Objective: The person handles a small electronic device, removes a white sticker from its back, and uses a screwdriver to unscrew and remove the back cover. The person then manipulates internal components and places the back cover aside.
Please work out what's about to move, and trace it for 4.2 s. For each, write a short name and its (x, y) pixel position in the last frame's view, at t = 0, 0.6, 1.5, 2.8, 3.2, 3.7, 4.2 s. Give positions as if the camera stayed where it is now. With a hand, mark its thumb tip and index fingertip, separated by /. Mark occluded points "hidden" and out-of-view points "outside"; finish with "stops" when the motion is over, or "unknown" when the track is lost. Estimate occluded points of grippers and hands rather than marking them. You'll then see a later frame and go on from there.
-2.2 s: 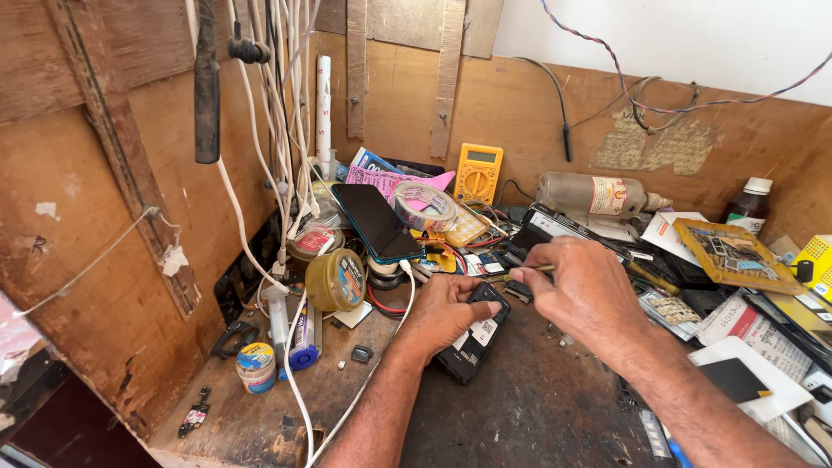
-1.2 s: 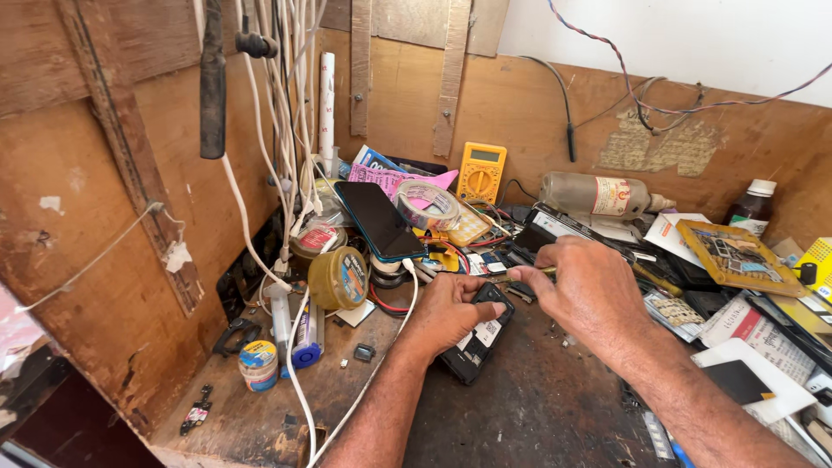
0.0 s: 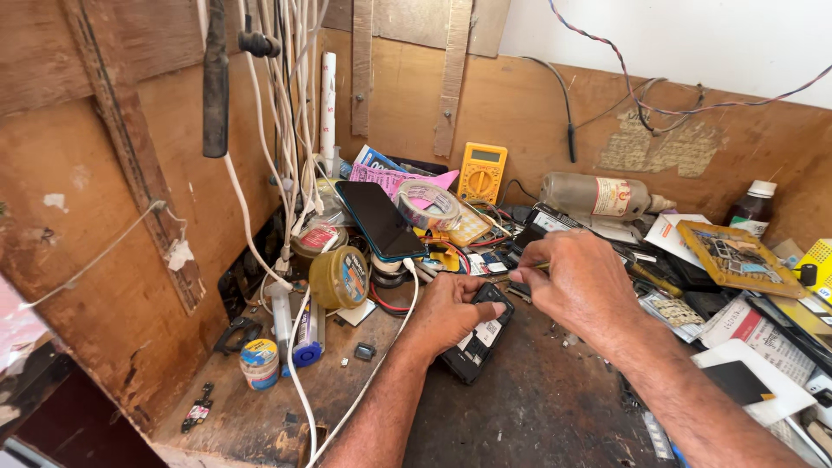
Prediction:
yellow screwdriver with black cap: (536, 269) (536, 270) (534, 272) (549, 277) (553, 267) (560, 269) (546, 271)
left hand: (499, 313)/(501, 300) (500, 313)/(501, 300) (501, 312)/(501, 299) (501, 306)/(501, 289) (505, 311)/(510, 290) stops
right hand: (513, 275)/(523, 268) (514, 275)/(528, 267) (513, 279)/(524, 275) (541, 283)/(536, 268) (544, 270)/(543, 257) (543, 272)/(586, 231) (532, 278)/(567, 236)

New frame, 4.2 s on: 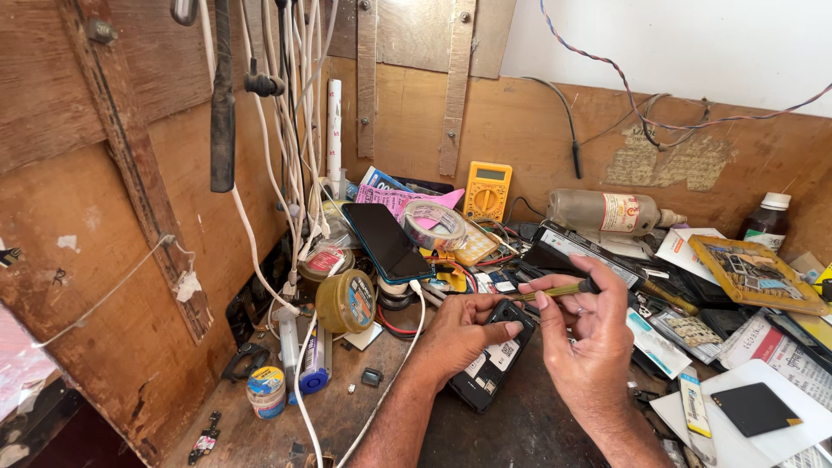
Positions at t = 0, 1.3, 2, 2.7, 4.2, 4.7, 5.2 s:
black phone with white label: (494, 356) (494, 360) (492, 358) (492, 360) (514, 354) (529, 354) (539, 346)
yellow screwdriver with black cap: (555, 291) (548, 290) (554, 293) (555, 290) (583, 343) (577, 303) (538, 283)
left hand: (519, 333)/(524, 309) (517, 337)/(519, 322) (517, 333)/(518, 320) (512, 335)/(511, 325) (511, 308)/(507, 289) (510, 315)/(505, 303) (518, 315)/(526, 306)
right hand: (541, 299)/(575, 256) (535, 298)/(547, 290) (531, 294)/(547, 291) (549, 290)/(557, 274) (566, 343)/(575, 338) (554, 306)/(551, 311) (511, 288)/(512, 289)

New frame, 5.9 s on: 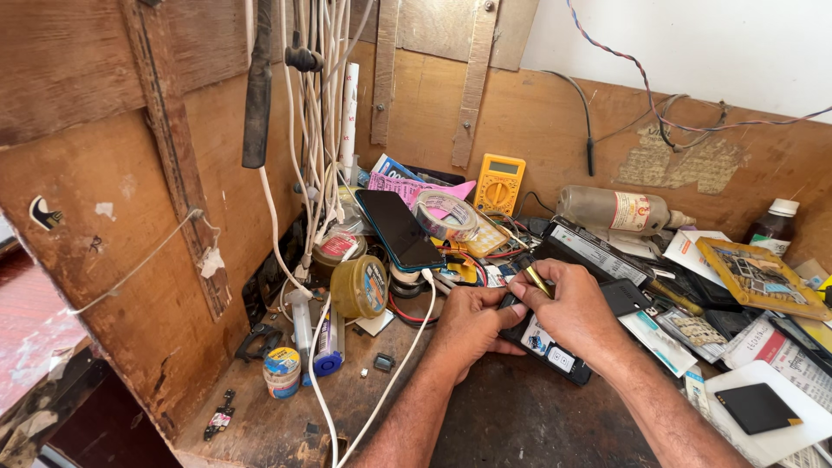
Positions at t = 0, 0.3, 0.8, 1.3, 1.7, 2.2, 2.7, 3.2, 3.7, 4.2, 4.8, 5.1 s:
yellow screwdriver with black cap: (537, 279) (535, 281) (563, 261) (569, 267) (561, 276) (559, 279) (557, 279) (556, 281) (550, 280) (537, 268) stops
right hand: (515, 287)/(521, 286) (515, 290)/(520, 286) (543, 264)/(532, 260) (558, 268)/(561, 256) (555, 279)/(578, 241) (553, 282)/(574, 243) (549, 283)/(574, 243) (549, 285)/(570, 247) (544, 283)/(565, 247) (525, 275)/(531, 242) (521, 267)/(543, 249) (519, 267)/(539, 249)

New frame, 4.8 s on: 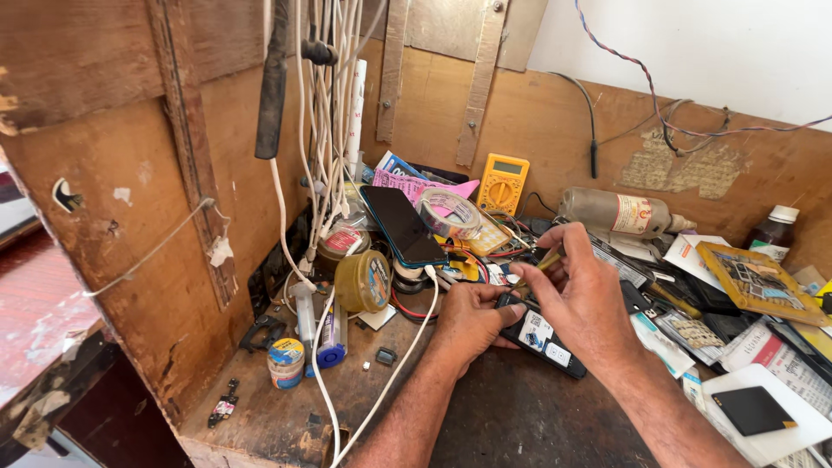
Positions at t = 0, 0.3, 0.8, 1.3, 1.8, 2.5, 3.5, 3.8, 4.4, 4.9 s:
right hand: (523, 267)/(545, 249) (521, 266)/(542, 249) (525, 268)/(537, 244) (522, 268)/(536, 247) (518, 266)/(538, 247) (521, 272)/(529, 247) (515, 268)/(541, 257) (515, 270)/(529, 254) stops

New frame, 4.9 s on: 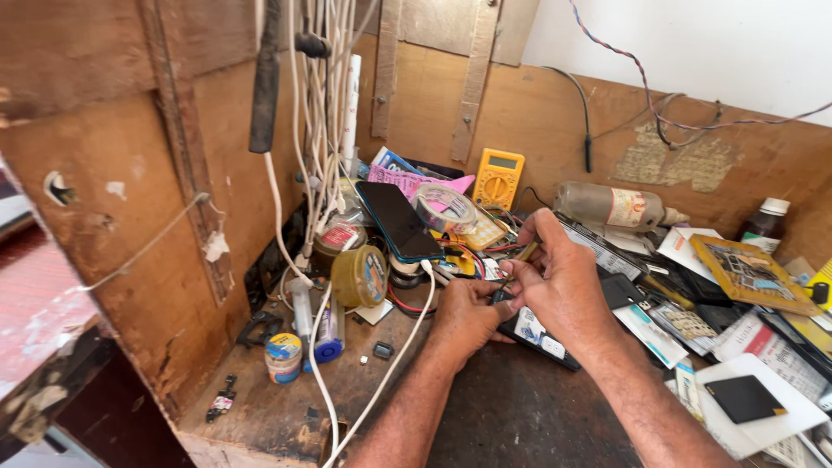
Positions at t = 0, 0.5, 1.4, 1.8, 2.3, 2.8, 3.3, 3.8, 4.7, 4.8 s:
black phone with white label: (536, 331) (536, 331) (531, 327) (528, 328) (524, 328) (527, 304) (534, 323) (500, 339) stops
yellow screwdriver with black cap: (524, 256) (529, 258) (519, 260) (524, 258) (529, 263) (653, 337) (603, 347) (642, 340) (612, 293) (612, 293)
black phone back cover: (618, 291) (618, 291) (618, 291) (618, 291) (618, 291) (618, 291) (618, 291) (618, 291) (589, 294) (589, 294)
left hand: (518, 303)/(518, 297) (520, 301)/(520, 297) (516, 300)/(513, 296) (512, 302)/(511, 294) (512, 306)/(511, 298) (494, 287)/(498, 276) (517, 289)/(522, 300) (518, 318)/(523, 294) stops
right hand: (506, 263)/(522, 248) (504, 263)/(534, 246) (510, 263)/(529, 245) (507, 260)/(529, 247) (510, 268)/(533, 250) (684, 293)/(668, 291) (587, 303)/(576, 328) (629, 305)/(613, 308) (581, 304)/(595, 301) (582, 302)/(594, 302)

